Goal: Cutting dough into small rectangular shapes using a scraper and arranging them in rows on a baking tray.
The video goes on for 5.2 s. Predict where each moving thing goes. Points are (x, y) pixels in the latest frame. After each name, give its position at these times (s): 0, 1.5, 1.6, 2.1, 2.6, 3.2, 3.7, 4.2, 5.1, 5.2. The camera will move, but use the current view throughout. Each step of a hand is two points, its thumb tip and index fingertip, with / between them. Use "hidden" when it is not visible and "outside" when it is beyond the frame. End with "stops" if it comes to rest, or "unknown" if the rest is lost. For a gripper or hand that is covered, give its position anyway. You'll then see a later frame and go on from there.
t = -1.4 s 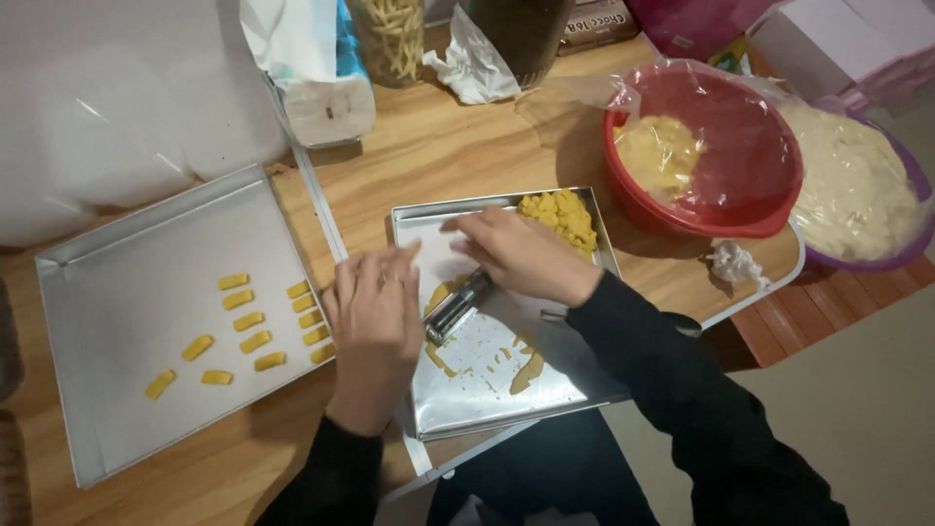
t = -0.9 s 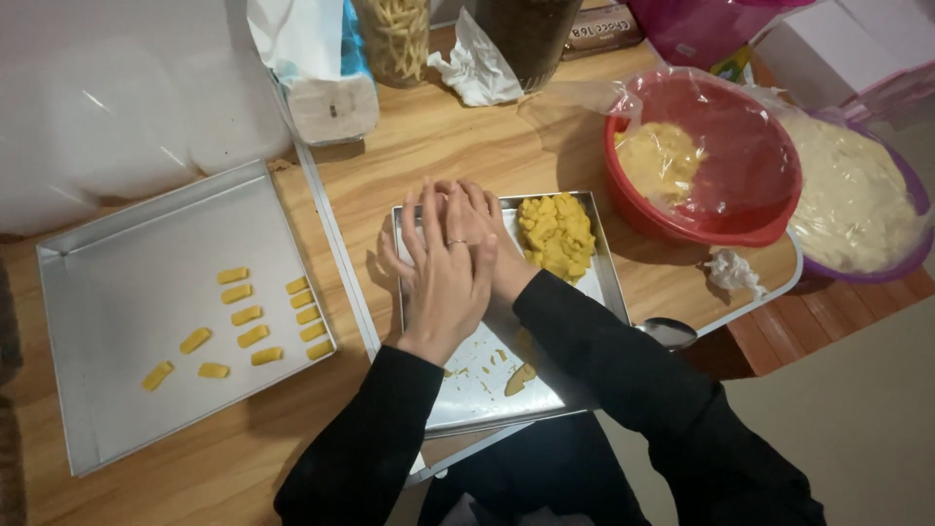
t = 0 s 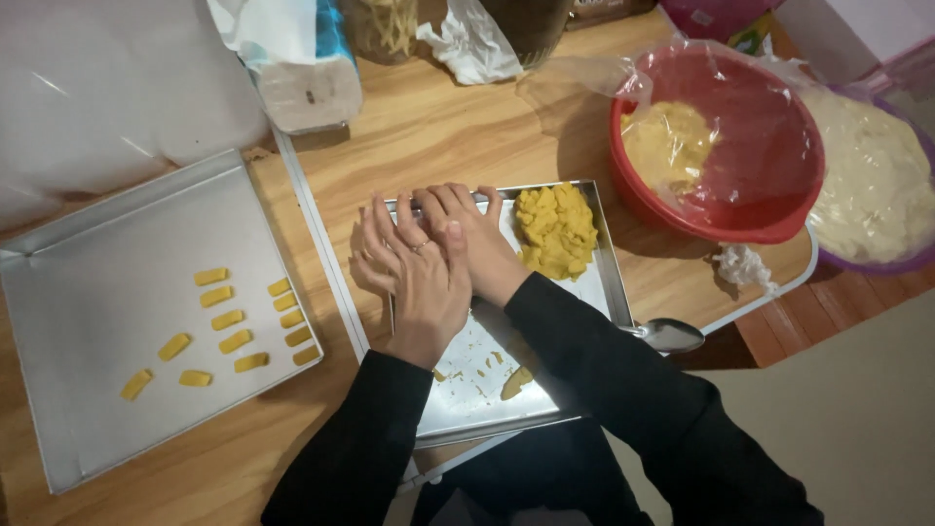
left hand: (452, 226)/(404, 191) (359, 263)/(345, 227) (354, 264)/(346, 228) (335, 268)/(348, 228) (344, 270)/(360, 237) (392, 275)/(370, 233) (389, 276)/(365, 234) (388, 277)/(365, 234) (385, 274)/(352, 230) (386, 275)/(349, 230)
right hand: (422, 233)/(411, 200) (370, 256)/(368, 214) (379, 254)/(365, 216) (390, 265)/(336, 220) (400, 254)/(371, 243) (421, 331)/(411, 328) (436, 325)/(417, 322) stops

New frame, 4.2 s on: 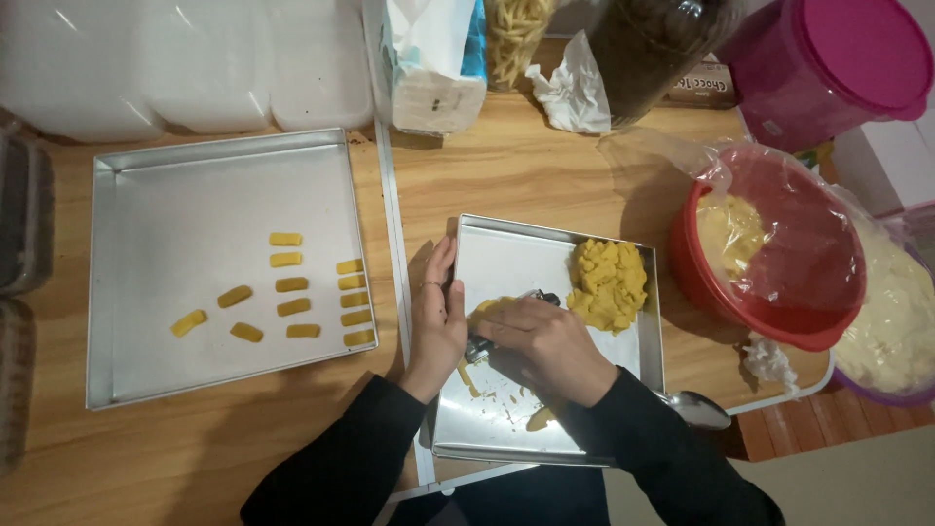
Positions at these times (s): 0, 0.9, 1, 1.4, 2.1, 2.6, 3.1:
right hand: (490, 338)/(474, 329) (490, 340)/(474, 331) (491, 342)/(475, 333) (492, 337)/(473, 330) (458, 350)/(478, 335) (460, 337)/(476, 335) (461, 338)/(476, 335)

